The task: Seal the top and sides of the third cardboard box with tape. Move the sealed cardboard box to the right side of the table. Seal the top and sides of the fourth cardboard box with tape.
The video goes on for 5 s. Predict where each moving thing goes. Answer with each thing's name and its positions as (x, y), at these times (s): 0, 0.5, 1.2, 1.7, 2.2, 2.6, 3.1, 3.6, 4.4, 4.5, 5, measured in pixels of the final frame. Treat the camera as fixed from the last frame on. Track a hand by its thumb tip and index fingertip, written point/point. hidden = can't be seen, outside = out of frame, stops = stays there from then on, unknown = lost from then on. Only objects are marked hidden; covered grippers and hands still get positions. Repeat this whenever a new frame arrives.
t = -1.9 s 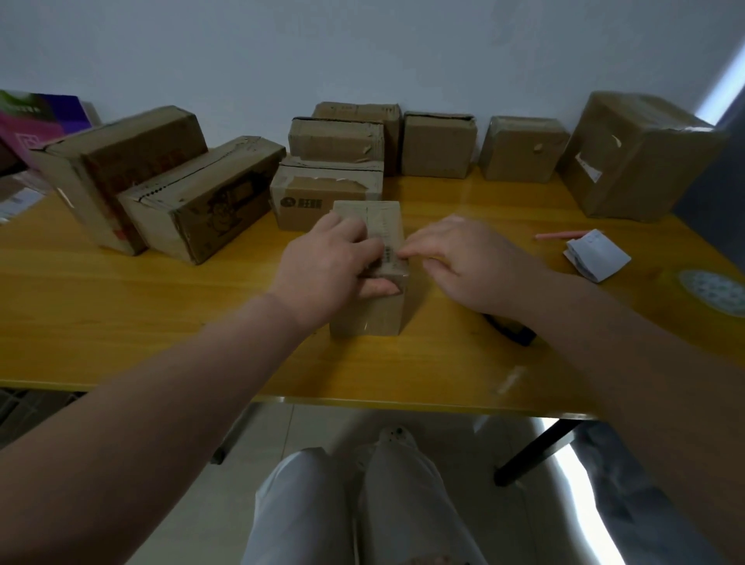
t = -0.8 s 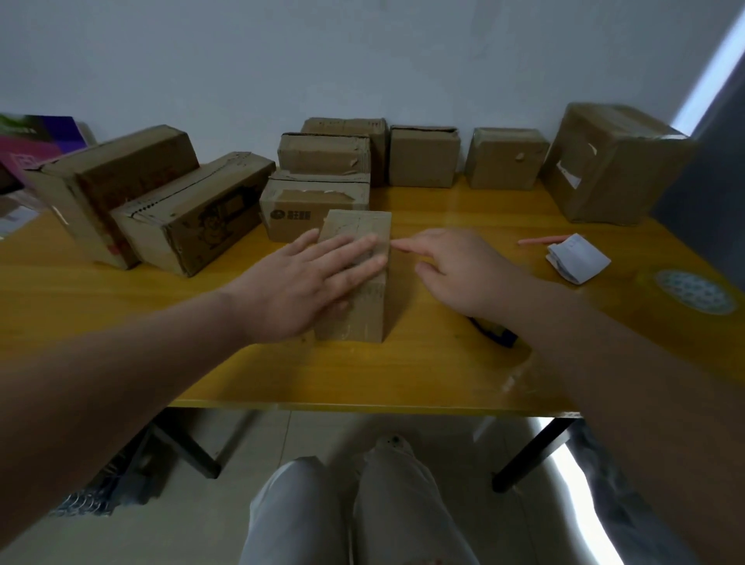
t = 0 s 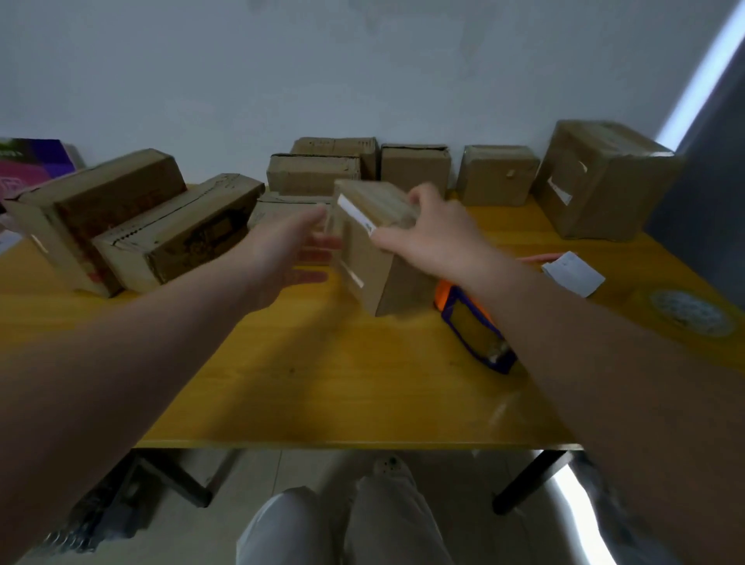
small cardboard box with white label strip: (382, 247) (484, 191) (506, 188) (514, 185) stops
small plain cardboard box: (414, 167) (414, 167) (414, 167) (410, 169) (409, 170) (414, 190) (348, 323) (382, 399) (382, 374) (381, 373) (381, 380)
orange and blue tape dispenser: (480, 323) (480, 323) (480, 323) (480, 323) (480, 323) (480, 323) (473, 328) (481, 289) (405, 236) (403, 244) (411, 257)
left hand: (329, 208)/(341, 216) (373, 213)/(377, 188) (378, 210)/(376, 203) (375, 185)/(371, 175) (374, 186)/(374, 169) (409, 220)/(418, 144) (347, 325)/(352, 235) (385, 398)/(385, 304) (365, 309)/(353, 284) (362, 311)/(349, 283) (356, 314)/(359, 288)
right hand: (368, 235)/(402, 199) (479, 197)/(492, 147) (482, 205)/(468, 181) (424, 184)/(422, 151) (426, 190)/(427, 149) (416, 216)/(420, 160) (443, 331)/(462, 287) (489, 302)/(500, 300) (411, 266)/(424, 191) (409, 273)/(418, 200) (432, 292)/(414, 217)

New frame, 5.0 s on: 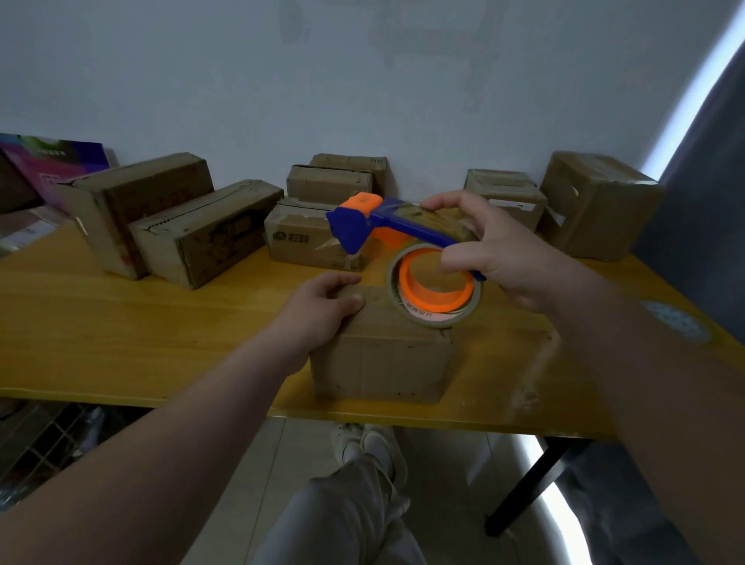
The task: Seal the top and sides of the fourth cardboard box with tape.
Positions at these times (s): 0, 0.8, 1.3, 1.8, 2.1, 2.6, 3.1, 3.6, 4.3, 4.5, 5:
small plain cardboard box: (382, 345) (382, 347) (382, 347) (382, 347) (382, 347) (382, 349) (384, 348) (389, 346) (392, 343) (383, 342) (342, 338)
orange and blue tape dispenser: (413, 253) (411, 257) (417, 271) (410, 273) (406, 275) (403, 275) (400, 274) (396, 273) (458, 292) (450, 292) (406, 289)
left hand: (362, 295)/(366, 274) (328, 261)/(333, 265) (300, 283)/(306, 287) (301, 296)/(305, 302) (314, 310)/(309, 319) (316, 315)/(331, 291) (364, 329)/(357, 308) (367, 329)/(356, 285) (399, 329)/(389, 272) (386, 337)/(385, 274) (381, 325)/(361, 293)
right hand: (430, 271)/(417, 206) (434, 279)/(413, 217) (441, 282)/(398, 226) (413, 273)/(379, 234) (399, 273)/(367, 239) (399, 271)/(370, 239) (399, 271)/(370, 238) (406, 270)/(375, 232) (485, 290)/(451, 247) (473, 289)/(444, 246) (421, 282)/(402, 237)

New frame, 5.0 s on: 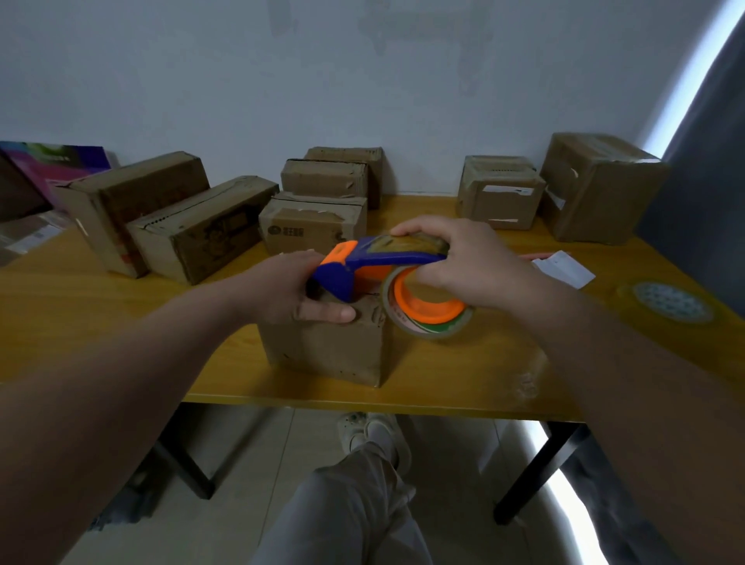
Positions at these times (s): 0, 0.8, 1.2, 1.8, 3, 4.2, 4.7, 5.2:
small plain cardboard box: (325, 326) (334, 325) (331, 325) (314, 316) (314, 316) (324, 310) (326, 308) (354, 314)
orange and blue tape dispenser: (399, 278) (469, 295) (457, 312) (423, 320) (452, 335) (461, 296) (450, 309) (462, 306)
left hand: (365, 312)/(350, 283) (363, 314)/(338, 260) (357, 308)/(307, 258) (368, 336)/(373, 264) (358, 330)/(375, 271) (362, 296)/(376, 261) (371, 307)/(376, 266) (392, 321)/(395, 275)
right hand: (406, 270)/(385, 225) (482, 304)/(457, 250) (469, 319)/(457, 261) (439, 329)/(434, 267) (462, 348)/(444, 283) (448, 278)/(487, 249) (435, 305)/(474, 282) (449, 313)/(487, 309)

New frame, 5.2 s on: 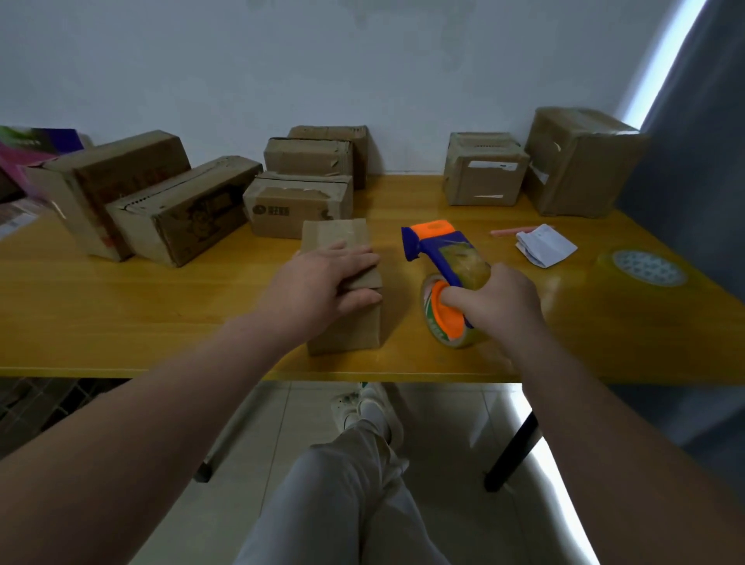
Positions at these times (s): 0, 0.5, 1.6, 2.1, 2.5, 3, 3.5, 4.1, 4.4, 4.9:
orange and blue tape dispenser: (448, 276) (432, 241) (421, 257) (447, 270) (434, 271) (434, 276) (434, 278) (388, 281) (390, 282) (426, 282)
left hand: (380, 291)/(382, 246) (323, 307)/(361, 252) (334, 234)/(339, 242) (296, 252)/(294, 267) (291, 257)/(287, 274) (303, 279)/(303, 296) (291, 278)/(296, 275) (313, 291)/(300, 220) (324, 312)/(339, 239) (315, 314)/(336, 239)
right hand: (436, 283)/(473, 279) (433, 278)/(448, 242) (449, 289)/(424, 205) (468, 286)/(432, 219) (455, 286)/(418, 220) (457, 295)/(424, 229) (456, 299)/(425, 230) (405, 304)/(394, 232) (412, 307)/(399, 236) (450, 303)/(416, 229)

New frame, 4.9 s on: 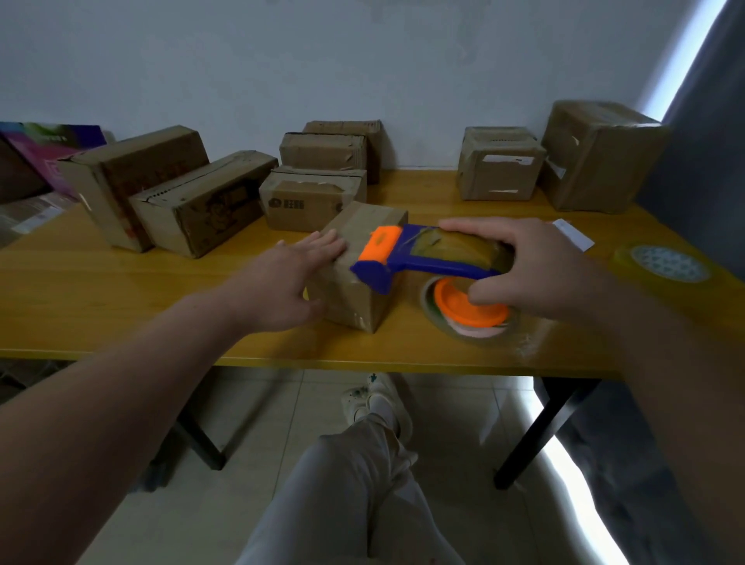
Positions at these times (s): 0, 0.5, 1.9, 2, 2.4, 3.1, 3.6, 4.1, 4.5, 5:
orange and blue tape dispenser: (441, 271) (455, 291) (479, 303) (459, 305) (446, 305) (488, 259) (493, 279) stops
left hand: (330, 305)/(351, 231) (334, 301)/(365, 229) (353, 271)/(384, 234) (353, 270)/(384, 234) (341, 270)/(384, 232) (346, 267)/(386, 228) (372, 258)/(383, 244) (364, 260)/(377, 255) (358, 270)/(375, 243) (369, 263)/(365, 261)
right hand: (465, 294)/(432, 220) (469, 308)/(443, 241) (474, 310)/(445, 243) (456, 308)/(427, 250) (448, 294)/(420, 266) (472, 261)/(491, 211) (427, 287)/(426, 232) (392, 328)/(382, 293) (384, 278)/(371, 244) (369, 276)/(372, 255)

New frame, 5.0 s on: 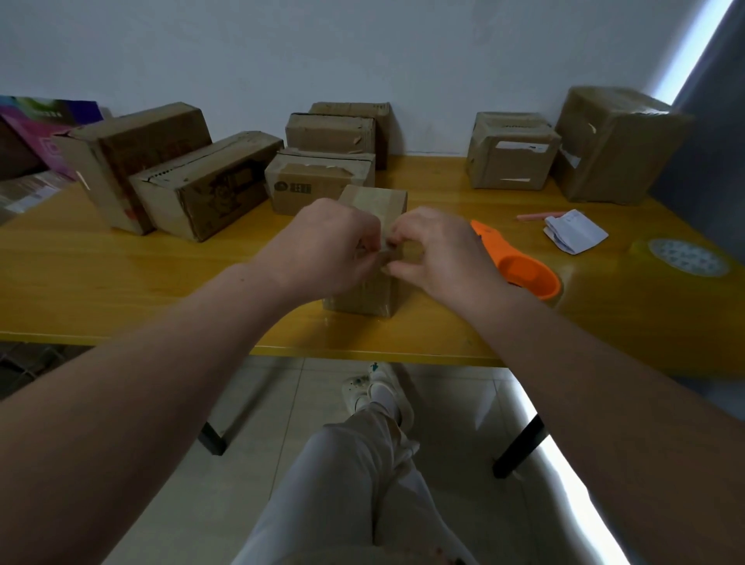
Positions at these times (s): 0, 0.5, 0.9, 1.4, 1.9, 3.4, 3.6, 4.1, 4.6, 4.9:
small plain cardboard box: (368, 250) (366, 251) (365, 228) (378, 234) (386, 237) (394, 266) (393, 266) (396, 269) (391, 269) (375, 278)
orange and blue tape dispenser: (514, 264) (514, 264) (514, 264) (514, 264) (514, 264) (514, 264) (514, 264) (514, 264) (501, 271) (501, 259)
left hand: (384, 250)/(379, 247) (369, 269)/(376, 232) (346, 220)/(326, 156) (362, 222)/(341, 152) (366, 245)/(379, 190) (369, 227)/(394, 243) (372, 230)/(393, 244) (393, 240)/(389, 251) (426, 266)/(386, 212) (341, 274)/(394, 207)
right hand: (382, 264)/(385, 242) (379, 252)/(383, 246) (408, 183)/(411, 197) (394, 179)/(395, 190) (403, 180)/(401, 187) (398, 327)/(360, 257) (409, 331)/(371, 268) (442, 335)/(408, 280) (486, 278)/(508, 270) (512, 239)/(520, 248)

